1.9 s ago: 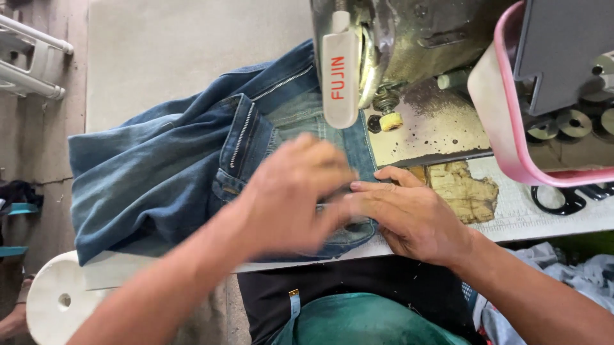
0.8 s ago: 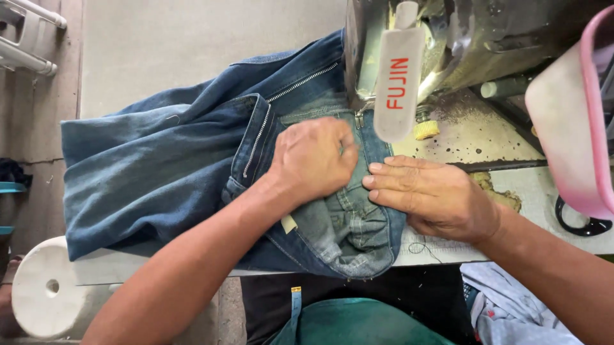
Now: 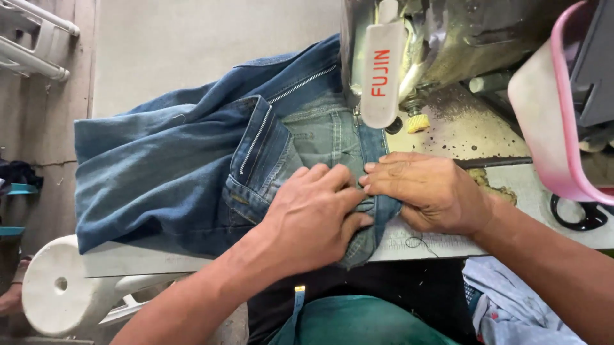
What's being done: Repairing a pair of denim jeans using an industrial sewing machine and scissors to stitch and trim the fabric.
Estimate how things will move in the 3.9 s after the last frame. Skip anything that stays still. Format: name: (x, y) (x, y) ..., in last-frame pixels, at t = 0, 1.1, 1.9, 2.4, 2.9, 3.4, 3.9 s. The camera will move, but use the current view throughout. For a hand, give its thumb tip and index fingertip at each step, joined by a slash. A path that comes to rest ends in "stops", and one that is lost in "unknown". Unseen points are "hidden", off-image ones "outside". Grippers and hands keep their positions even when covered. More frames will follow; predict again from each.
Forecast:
blue denim jeans: (233, 163) (233, 164) (206, 162) (208, 154) (230, 172) (242, 151) (239, 152)
left hand: (371, 220)/(361, 203) (346, 159)/(361, 159) (333, 163)/(335, 160) (322, 165)/(324, 154) (359, 199)/(372, 191) (344, 158)/(357, 146) (351, 148)/(358, 149)
right hand: (396, 195)/(368, 187) (393, 195)/(365, 192) (385, 133)/(381, 142) (382, 150)/(402, 175) (377, 208)/(362, 202) (387, 202)/(364, 192) (389, 203)/(365, 194)

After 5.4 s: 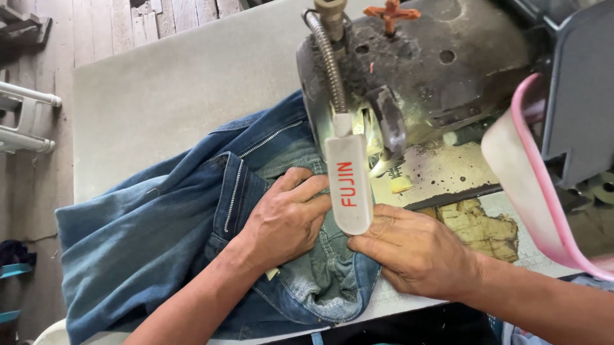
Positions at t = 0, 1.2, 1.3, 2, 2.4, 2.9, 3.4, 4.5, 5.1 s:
blue denim jeans: (217, 220) (215, 203) (216, 201) (208, 197) (211, 209) (201, 220) (217, 225) (220, 217) (219, 214)
left hand: (326, 197)/(337, 206) (325, 178)/(323, 181) (326, 176)/(323, 178) (354, 264)/(347, 224) (332, 265)/(340, 257) (303, 187)/(281, 212) (384, 293)/(340, 289) (339, 225)/(346, 200) (333, 224)/(347, 197)
right hand: (379, 240)/(351, 243) (367, 211)/(347, 211) (368, 210)/(346, 208) (362, 238)/(344, 218) (370, 231)/(364, 193) (370, 267)/(360, 250) (393, 253)/(383, 243) (369, 233)/(359, 228) (374, 229)/(362, 224)

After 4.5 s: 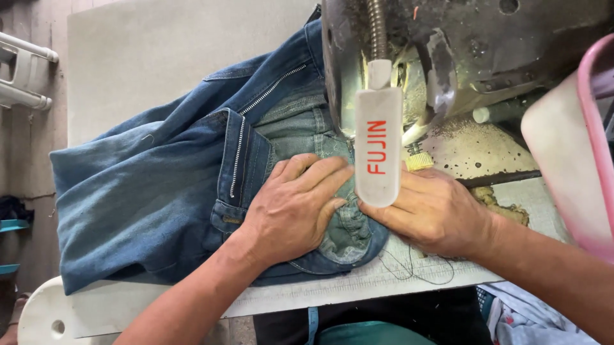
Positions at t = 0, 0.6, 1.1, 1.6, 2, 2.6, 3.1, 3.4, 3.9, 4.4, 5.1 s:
blue denim jeans: (219, 182) (218, 179) (212, 164) (208, 164) (208, 162) (206, 153) (198, 145) (198, 148) (201, 145) (211, 149) (204, 153)
left hand: (343, 200)/(352, 175) (336, 199)/(352, 173) (330, 182)/(349, 159) (361, 262)/(353, 193) (360, 243)/(347, 187) (353, 231)/(346, 179) (348, 222)/(343, 166) (347, 223)/(342, 172) (347, 212)/(345, 163) (376, 240)/(366, 244) (359, 193)/(359, 165)
right hand: (374, 210)/(364, 204) (378, 206)/(367, 201) (374, 200)/(372, 183) (375, 208)/(359, 190) (374, 212)/(361, 200) (369, 208)/(357, 192) (365, 202)/(353, 183) (365, 199)/(351, 179) (368, 194)/(352, 172) (384, 182)/(383, 163) (387, 151)/(397, 166)

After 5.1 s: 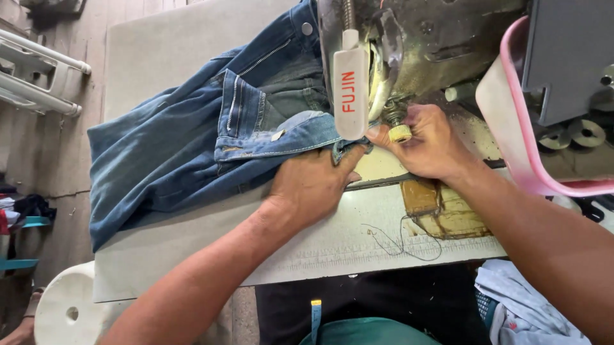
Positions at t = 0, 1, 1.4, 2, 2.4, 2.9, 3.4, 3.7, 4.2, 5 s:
left hand: (355, 173)/(356, 150) (364, 218)/(370, 208) (348, 184)/(334, 144) (315, 229)/(313, 225) (348, 200)/(340, 163) (355, 209)/(346, 149) (354, 204)/(346, 147) (351, 198)/(345, 142) (347, 192)/(345, 147) (348, 166)/(340, 149)
right hand: (380, 135)/(389, 150) (377, 159)/(383, 159) (377, 141)/(403, 156) (364, 180)/(358, 175) (370, 185)/(358, 173) (368, 185)/(356, 174) (370, 180)/(356, 169) (371, 176)/(355, 165) (377, 185)/(355, 158) (373, 173)/(363, 156)

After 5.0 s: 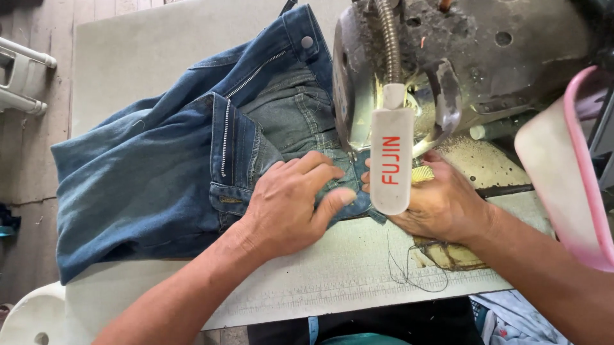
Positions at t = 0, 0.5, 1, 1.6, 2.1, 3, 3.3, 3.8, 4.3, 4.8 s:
left hand: (354, 197)/(342, 175) (345, 183)/(341, 184) (337, 172)/(343, 179) (337, 174)/(355, 171) (337, 171)/(356, 173) (336, 176)/(341, 188) (329, 178)/(346, 182) (328, 176)/(348, 181) (328, 174)/(350, 174) (331, 170)/(353, 171)
right hand: (377, 199)/(367, 182) (375, 198)/(367, 188) (373, 202)/(364, 189) (378, 207)/(366, 190) (376, 207)/(368, 193) (379, 205)/(368, 193) (380, 204)/(370, 192) (390, 203)/(369, 190) (379, 199)/(369, 191) (379, 198)/(372, 190)

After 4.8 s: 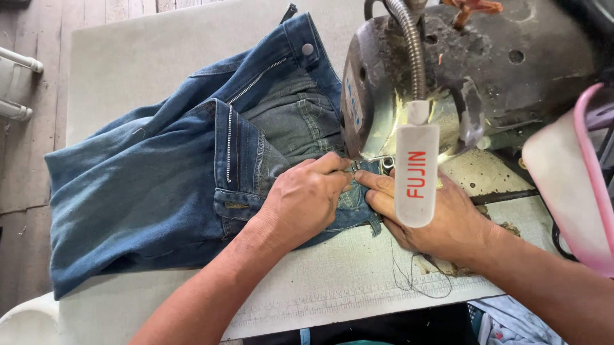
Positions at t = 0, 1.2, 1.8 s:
left hand: (334, 179)/(356, 180) (338, 168)/(347, 180) (345, 171)/(351, 167)

